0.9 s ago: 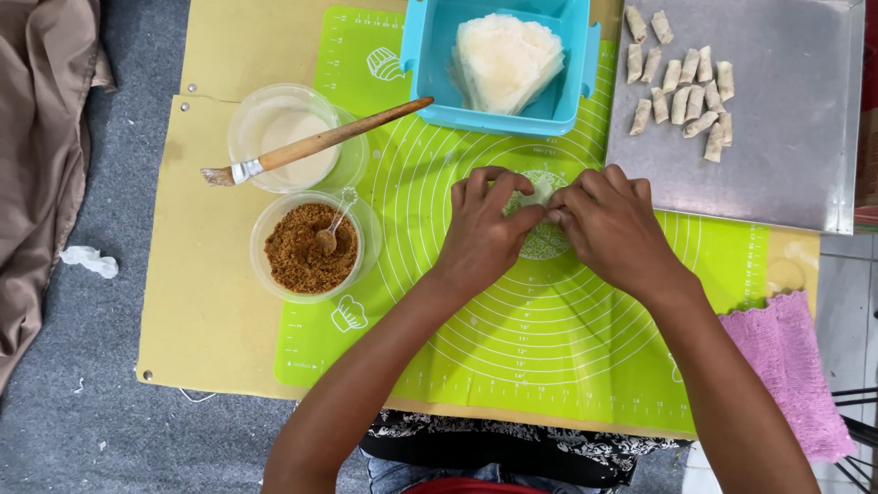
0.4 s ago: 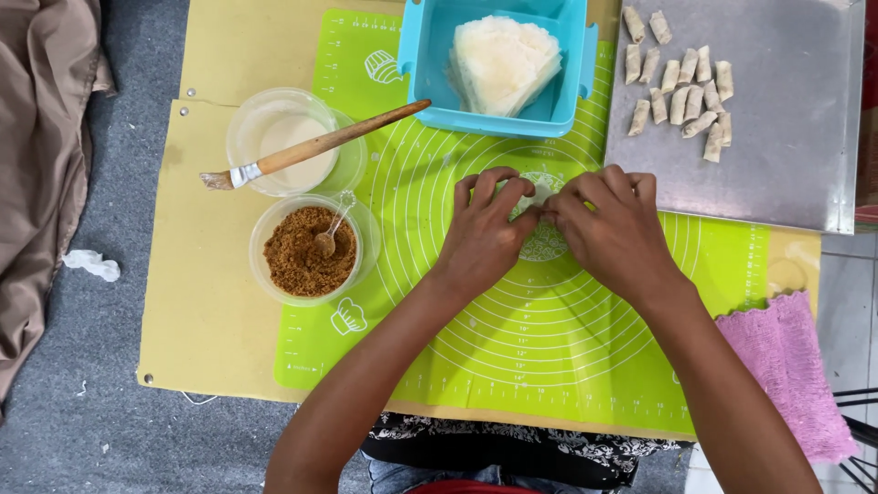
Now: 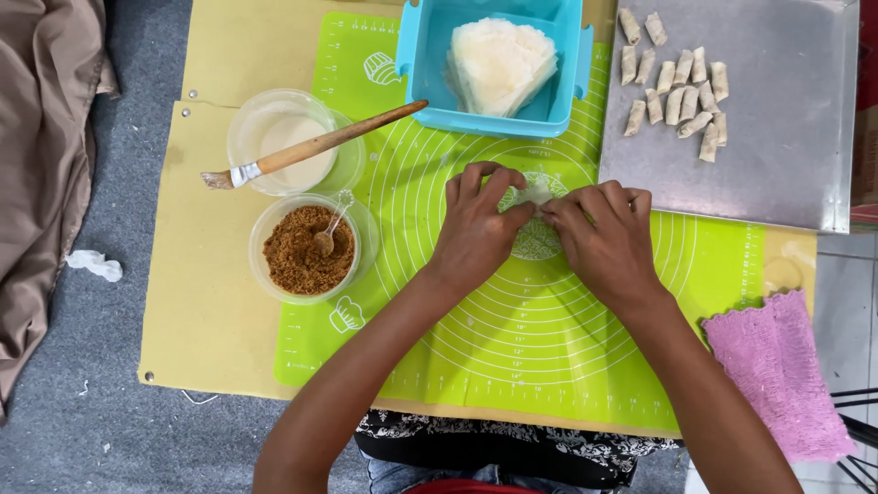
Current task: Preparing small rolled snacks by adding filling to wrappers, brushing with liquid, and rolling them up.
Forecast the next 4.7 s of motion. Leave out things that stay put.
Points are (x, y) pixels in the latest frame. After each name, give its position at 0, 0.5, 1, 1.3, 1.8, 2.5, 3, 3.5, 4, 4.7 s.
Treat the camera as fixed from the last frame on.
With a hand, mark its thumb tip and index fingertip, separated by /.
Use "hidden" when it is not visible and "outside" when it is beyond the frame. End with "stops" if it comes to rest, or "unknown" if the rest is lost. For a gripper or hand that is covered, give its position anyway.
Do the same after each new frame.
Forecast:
small rolled snack: (536, 206) (544, 202) (547, 198) (549, 194) (559, 181) (551, 188) (550, 188) (559, 198) (618, 173) (784, 115)
left hand: (524, 213)/(529, 213) (525, 202)/(527, 208) (532, 202)/(529, 208) (537, 203)/(531, 209) (542, 192)/(542, 196) (532, 191)/(531, 193) (531, 191)/(529, 191) (526, 189)/(537, 174) (583, 213)/(581, 184) (739, 224)/(752, 176)
right hand: (553, 211)/(551, 209) (566, 212)/(558, 192) (554, 208)/(553, 202) (553, 203)/(552, 196) (562, 187)/(561, 186) (565, 189)/(562, 190) (559, 199)/(555, 186) (563, 208)/(564, 193) (617, 187)/(629, 171) (764, 134)/(783, 133)

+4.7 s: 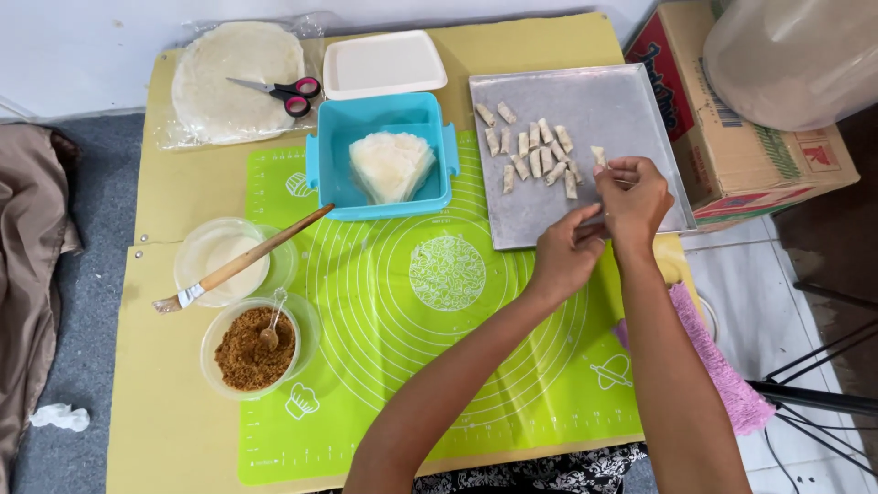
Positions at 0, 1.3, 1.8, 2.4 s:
small rolled snack: (599, 158) (577, 169) stops
left hand: (602, 243)/(600, 204) (382, 241)/(360, 202) (381, 234)/(359, 197) (387, 238)/(371, 204)
right hand: (600, 172)/(613, 168) (395, 182)/(402, 159) (391, 182)/(392, 172) (377, 159)/(383, 156)

